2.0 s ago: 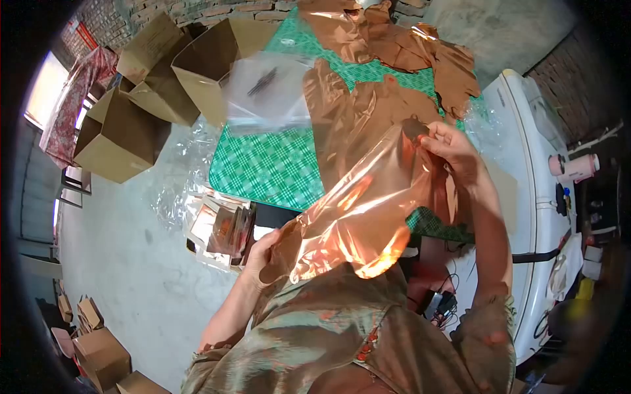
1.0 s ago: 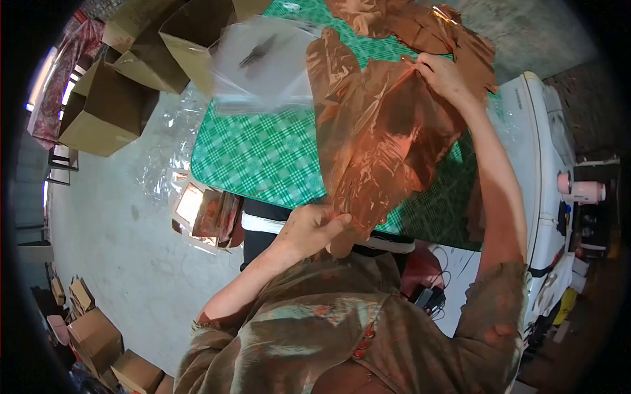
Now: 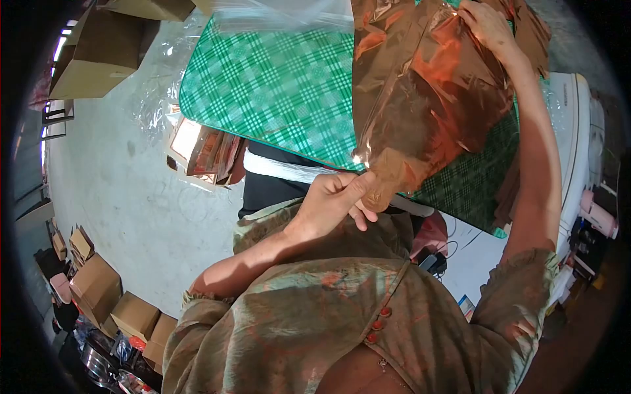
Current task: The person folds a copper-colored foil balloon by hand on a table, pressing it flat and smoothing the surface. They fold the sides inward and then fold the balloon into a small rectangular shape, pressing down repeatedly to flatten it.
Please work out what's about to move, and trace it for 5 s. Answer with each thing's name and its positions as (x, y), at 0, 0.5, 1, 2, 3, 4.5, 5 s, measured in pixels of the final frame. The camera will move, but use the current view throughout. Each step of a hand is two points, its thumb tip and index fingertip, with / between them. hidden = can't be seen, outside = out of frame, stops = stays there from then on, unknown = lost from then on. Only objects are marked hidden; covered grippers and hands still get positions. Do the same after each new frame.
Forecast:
left hand: (371, 172)/(371, 204) (345, 164)/(345, 147) (355, 168)/(357, 151) (357, 164)/(362, 147) (356, 166)/(359, 149) (355, 166)/(356, 149) (355, 165)/(360, 144)
right hand: (461, 15)/(464, 14) (457, 11)/(461, 12) (458, 12)/(464, 13) (448, 6)/(457, 7) (429, 27)/(419, 13) (446, 25)/(435, 6) (443, 27)/(430, 9)

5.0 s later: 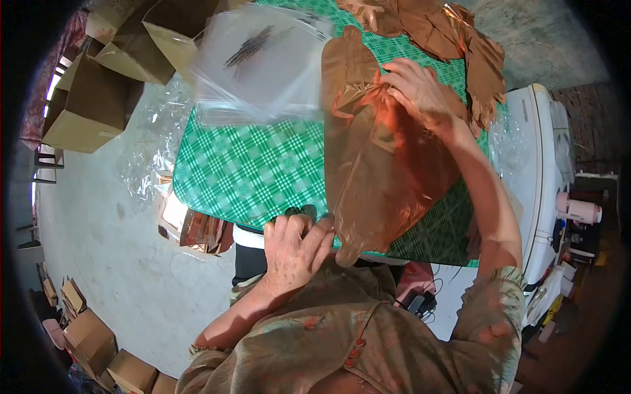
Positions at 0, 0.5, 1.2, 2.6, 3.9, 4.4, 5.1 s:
left hand: (328, 236)/(330, 220) (325, 207)/(326, 182) (335, 58)/(313, 54) (318, 51)/(314, 50) (344, 49)/(337, 37) (355, 41)/(352, 28) (344, 36)/(349, 30)
right hand: (396, 91)/(382, 77) (393, 103)/(379, 87) (378, 147)/(373, 109) stops

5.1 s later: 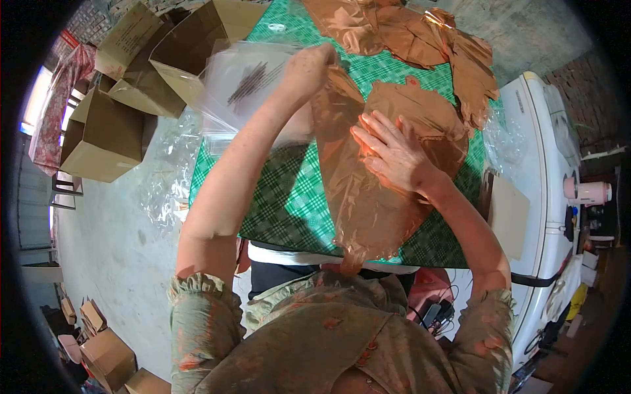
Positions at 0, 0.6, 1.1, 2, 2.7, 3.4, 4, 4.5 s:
copper foil balloon: (382, 171) (375, 165) (384, 178) (371, 178) (367, 174) stops
left hand: (326, 63)/(330, 56) (329, 100)/(314, 61) (326, 120)/(332, 93) (299, 127)/(304, 104) (302, 129)/(305, 107) (301, 131)/(306, 111) stops
right hand: (368, 162)/(358, 130) (375, 218)/(368, 185) (380, 268)/(381, 233) (345, 269)/(325, 253) (365, 276)/(343, 259) (357, 171)/(340, 159) (353, 167)/(343, 153) (360, 164)/(348, 155)

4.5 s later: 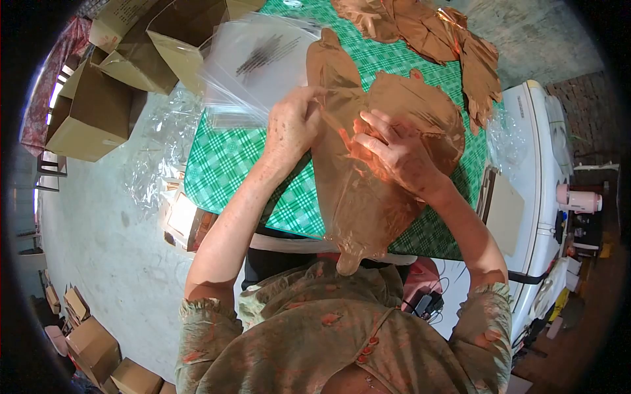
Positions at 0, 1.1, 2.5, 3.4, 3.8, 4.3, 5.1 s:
left hand: (314, 108)/(321, 89) (315, 104)/(320, 80) (320, 246)/(319, 224) (320, 241)/(316, 224) (319, 242)/(316, 224) (320, 245)/(314, 225) (325, 245)/(325, 217)
right hand: (374, 150)/(363, 139) (353, 276)/(351, 236) (372, 246)/(360, 229) (372, 246)/(361, 227) (372, 245)/(359, 229) (370, 247)/(357, 231) (424, 192)/(438, 167)

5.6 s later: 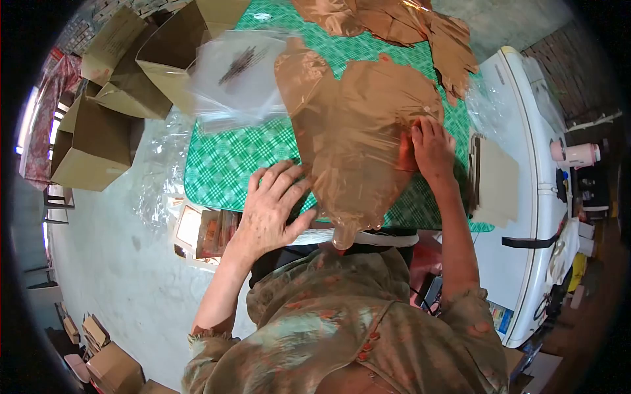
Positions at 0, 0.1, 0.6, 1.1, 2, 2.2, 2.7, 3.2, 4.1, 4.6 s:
left hand: (309, 211)/(309, 181) (310, 193)/(313, 168) (315, 178)/(320, 158) (313, 177)/(318, 155) (314, 185)/(321, 158) stops
right hand: (413, 131)/(421, 120) (412, 130)/(420, 118) (448, 126)/(450, 119) (426, 270)/(424, 268) (370, 227)/(362, 207) (361, 238)/(353, 215) (368, 210)/(359, 186) (346, 128)/(337, 109) (345, 121)/(338, 98) (349, 140)/(349, 104)

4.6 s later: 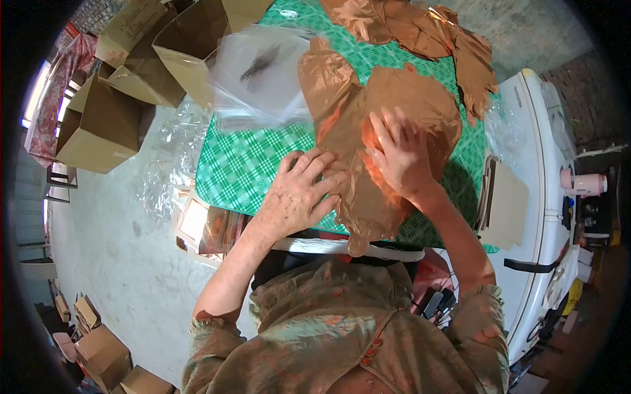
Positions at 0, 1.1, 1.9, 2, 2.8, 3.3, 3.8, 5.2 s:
left hand: (334, 199)/(345, 173) (333, 199)/(347, 174) (337, 191)/(346, 160) (332, 160)/(323, 128) (318, 90)/(291, 77) (324, 81)/(304, 71) (378, 90)/(380, 86) (362, 146)/(371, 118)
right hand: (370, 152)/(375, 116) (368, 156)/(374, 124) (369, 150)/(376, 118) (368, 150)/(376, 118) (366, 148)/(374, 117) (367, 148)/(375, 117) (372, 151)/(375, 141) (372, 153)/(378, 130)

